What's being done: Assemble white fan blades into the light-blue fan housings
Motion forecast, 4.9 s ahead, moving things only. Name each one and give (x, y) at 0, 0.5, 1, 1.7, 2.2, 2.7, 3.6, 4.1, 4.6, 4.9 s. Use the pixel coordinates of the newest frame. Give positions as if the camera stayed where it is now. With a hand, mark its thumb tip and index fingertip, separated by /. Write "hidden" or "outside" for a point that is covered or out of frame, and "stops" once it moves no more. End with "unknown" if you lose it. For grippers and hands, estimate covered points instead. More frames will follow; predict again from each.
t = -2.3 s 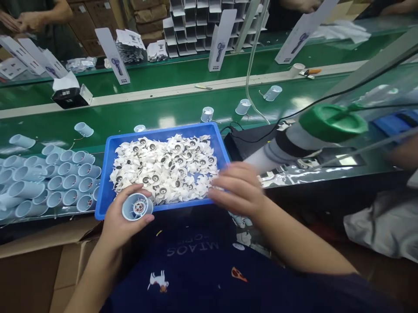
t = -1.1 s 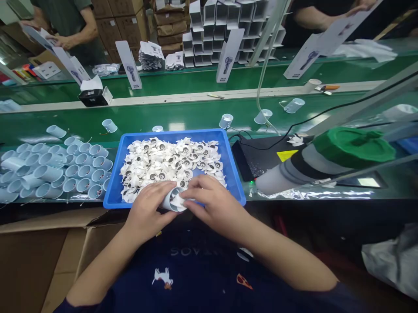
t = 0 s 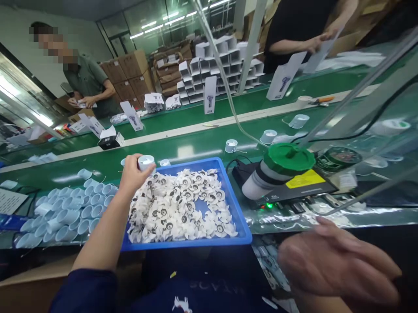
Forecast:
white dispenser bottle with green cap: (274, 172) hidden hidden (239, 215) (236, 197) (242, 198) stops
light-blue fan housing: (123, 162) (134, 166) (124, 154) (199, 276) (205, 272) (128, 232) (131, 237) (146, 240) (158, 243) (156, 246)
white fan blade: hidden hidden hidden hidden hidden hidden hidden (174, 217) (164, 242) (162, 246)
left hand: (154, 168)/(146, 161) (141, 157)/(138, 154) (131, 160)/(122, 148) (217, 287)/(201, 271) (214, 304)/(215, 248) (133, 236)/(133, 215) (139, 240)/(136, 221) (150, 250)/(143, 221) (167, 246)/(161, 226) (170, 255)/(162, 228)

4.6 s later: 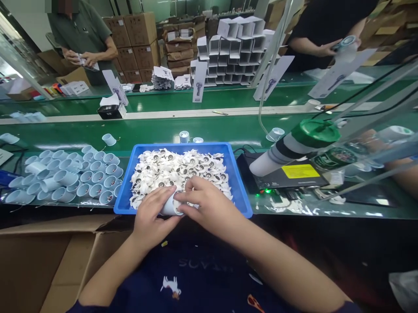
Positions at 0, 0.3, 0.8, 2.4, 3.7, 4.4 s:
white dispenser bottle with green cap: (291, 148) (291, 148) (291, 148) (288, 178) (266, 172) (277, 163)
light-blue fan housing: (172, 204) (171, 205) (173, 196) (178, 136) stops
light-blue fan housing: (108, 139) (108, 139) (108, 139) (126, 140) (196, 231) (190, 225)
left hand: (180, 208)/(180, 188) (185, 215)/(182, 189) (178, 206)/(174, 181) (131, 134)/(127, 130) (208, 232)/(206, 215) (198, 242)/(202, 204)
right hand: (180, 205)/(172, 201) (178, 210)/(171, 204) (183, 210)/(179, 198) (270, 183)/(273, 172) (266, 216)/(216, 179) (287, 189)/(241, 173)

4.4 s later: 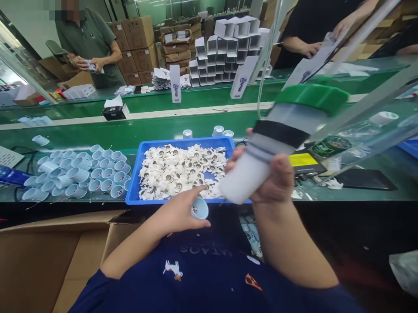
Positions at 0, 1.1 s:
white dispenser bottle with green cap: (274, 143) (290, 140)
light-blue fan housing: (199, 208) (156, 191)
left hand: (206, 225)/(208, 192) (168, 202)/(167, 181)
right hand: (281, 158)/(244, 155) (200, 191)/(200, 190)

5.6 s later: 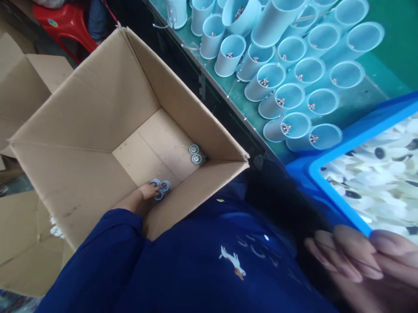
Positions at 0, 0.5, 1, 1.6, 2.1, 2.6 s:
bunch of light-blue fan housings: (160, 188) (152, 151) hidden (282, 5) hidden hidden
pair of light-blue fan housings: (195, 154) (195, 154) (195, 154) (195, 154) (196, 151) (160, 112)
left hand: (159, 196)/(162, 191) (155, 153)/(155, 144) unknown

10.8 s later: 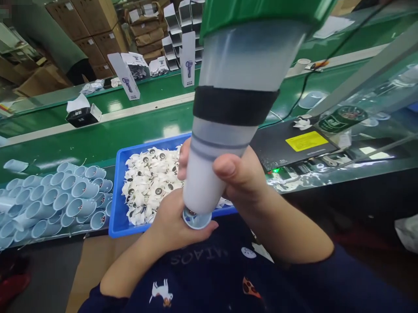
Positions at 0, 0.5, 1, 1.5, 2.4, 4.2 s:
white dispenser bottle with green cap: (232, 113) (289, 88) (269, 140) (269, 140) (269, 140) (306, 80)
light-blue fan housing: (197, 217) (185, 225) (133, 198) (116, 203) (142, 189) (109, 127)
left hand: (213, 220)/(201, 209) (198, 241)/(191, 195) (155, 198)/(145, 188) (136, 206)/(128, 189) (160, 197)/(149, 172) (178, 216)/(174, 189)
right hand: (212, 165)/(196, 134) (293, 104)/(235, 128) unknown

